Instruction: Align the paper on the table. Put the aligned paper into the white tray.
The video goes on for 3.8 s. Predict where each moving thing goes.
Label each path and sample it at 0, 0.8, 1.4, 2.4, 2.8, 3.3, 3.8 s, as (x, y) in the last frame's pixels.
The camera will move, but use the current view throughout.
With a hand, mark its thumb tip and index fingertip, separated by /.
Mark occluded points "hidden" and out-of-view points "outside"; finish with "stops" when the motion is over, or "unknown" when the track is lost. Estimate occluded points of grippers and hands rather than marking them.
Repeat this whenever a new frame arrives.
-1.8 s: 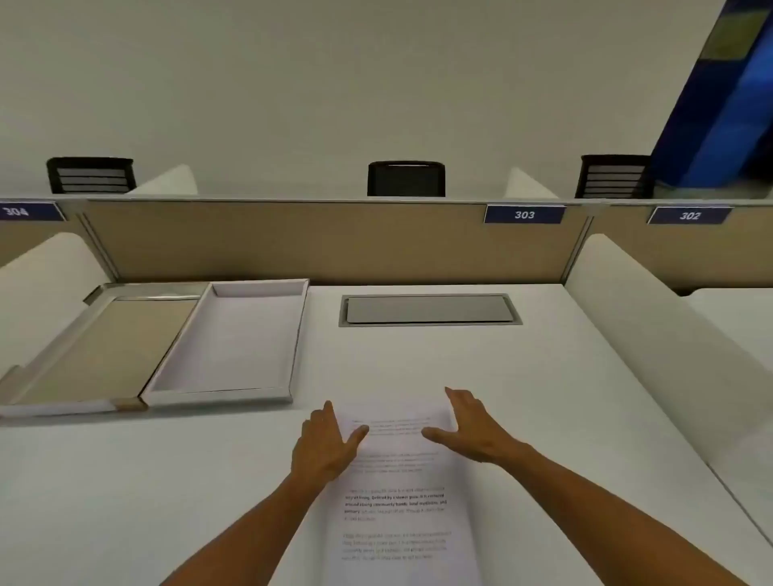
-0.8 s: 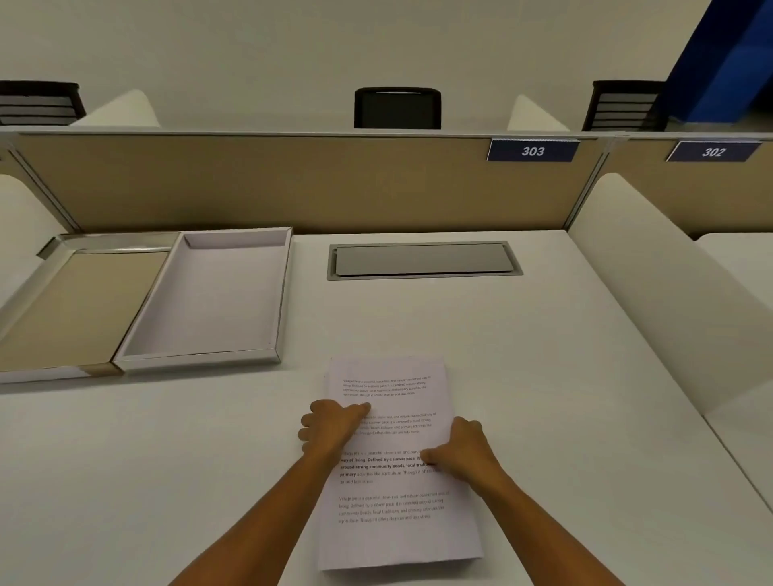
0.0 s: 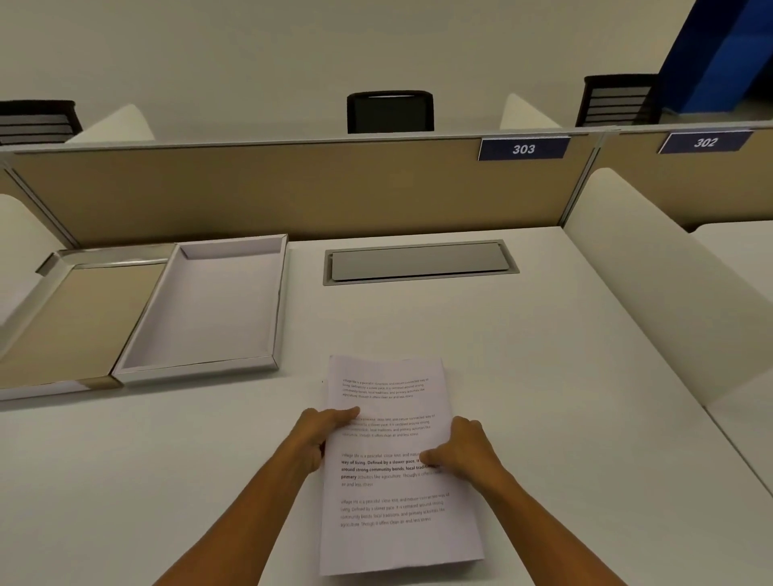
stack of printed paper: (394, 457) (399, 440) (392, 400) (391, 400) (392, 395) (395, 400) (360, 378)
left hand: (363, 420)/(354, 421) (378, 408)/(363, 371) (358, 388)/(331, 355) (360, 401)/(343, 375) (360, 401)/(346, 375) (364, 409)/(349, 381) (338, 383)/(318, 367)
right hand: (419, 458)/(442, 436) (445, 399)/(440, 384) (427, 376)/(429, 361) (419, 391)/(430, 369) (419, 392)/(427, 372) (423, 400)/(428, 375) (382, 357)/(391, 358)

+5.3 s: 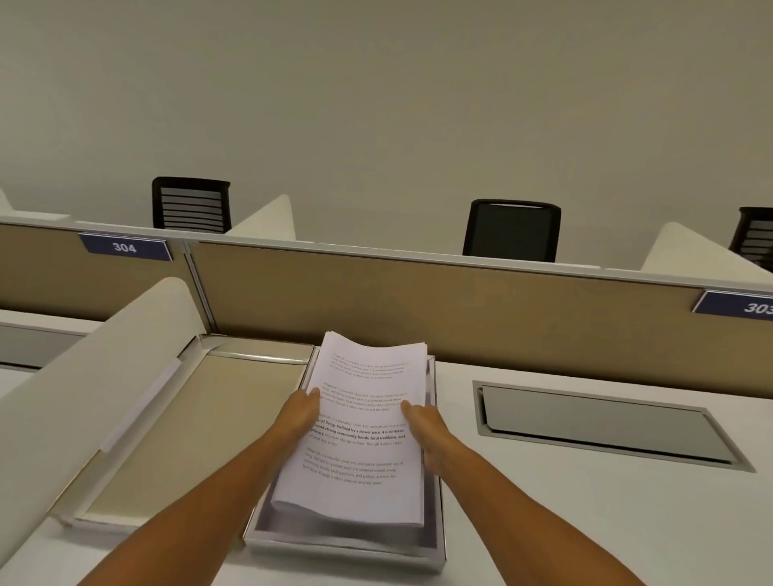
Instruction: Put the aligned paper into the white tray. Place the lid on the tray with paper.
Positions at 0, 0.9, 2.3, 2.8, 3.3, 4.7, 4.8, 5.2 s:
stack of printed paper: (360, 426) (360, 442) (361, 445) (361, 445) (361, 445) (361, 445) (361, 445) hidden
gold and white box lid: (191, 429) (191, 429) (191, 429) (191, 429) (199, 432) (336, 413) (342, 414) (356, 429)
left hand: (317, 389)/(320, 400) (322, 410)/(319, 421) (263, 414)/(254, 405) (85, 536)/(60, 527) (165, 510)/(123, 510) (256, 477)/(256, 460) (252, 474)/(251, 466) (266, 472)/(267, 467)
right hand: (401, 403)/(394, 410) (394, 427)/(390, 425) (382, 418)/(389, 399) (327, 427)/(333, 395) (299, 425)/(308, 395) (383, 389)/(387, 397) (389, 396)/(403, 407) (429, 445)/(446, 435)

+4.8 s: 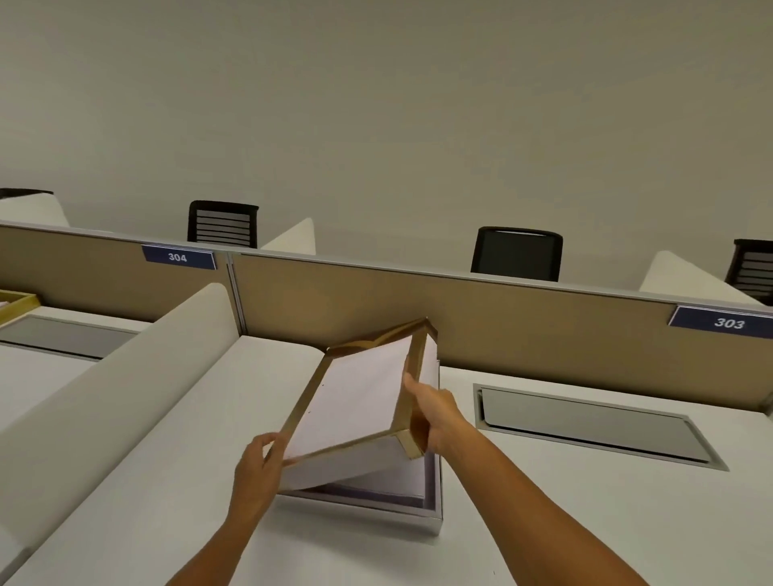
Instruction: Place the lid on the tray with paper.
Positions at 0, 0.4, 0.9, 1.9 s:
gold and white box lid: (358, 400) (369, 416) (370, 423) (371, 435)
left hand: (285, 437)/(282, 434) (294, 440)/(294, 439) (296, 442)/(292, 434) (298, 457)/(292, 443)
right hand: (399, 377)/(410, 390) (431, 424)/(447, 420) (421, 445)/(440, 422) (421, 468)/(434, 435)

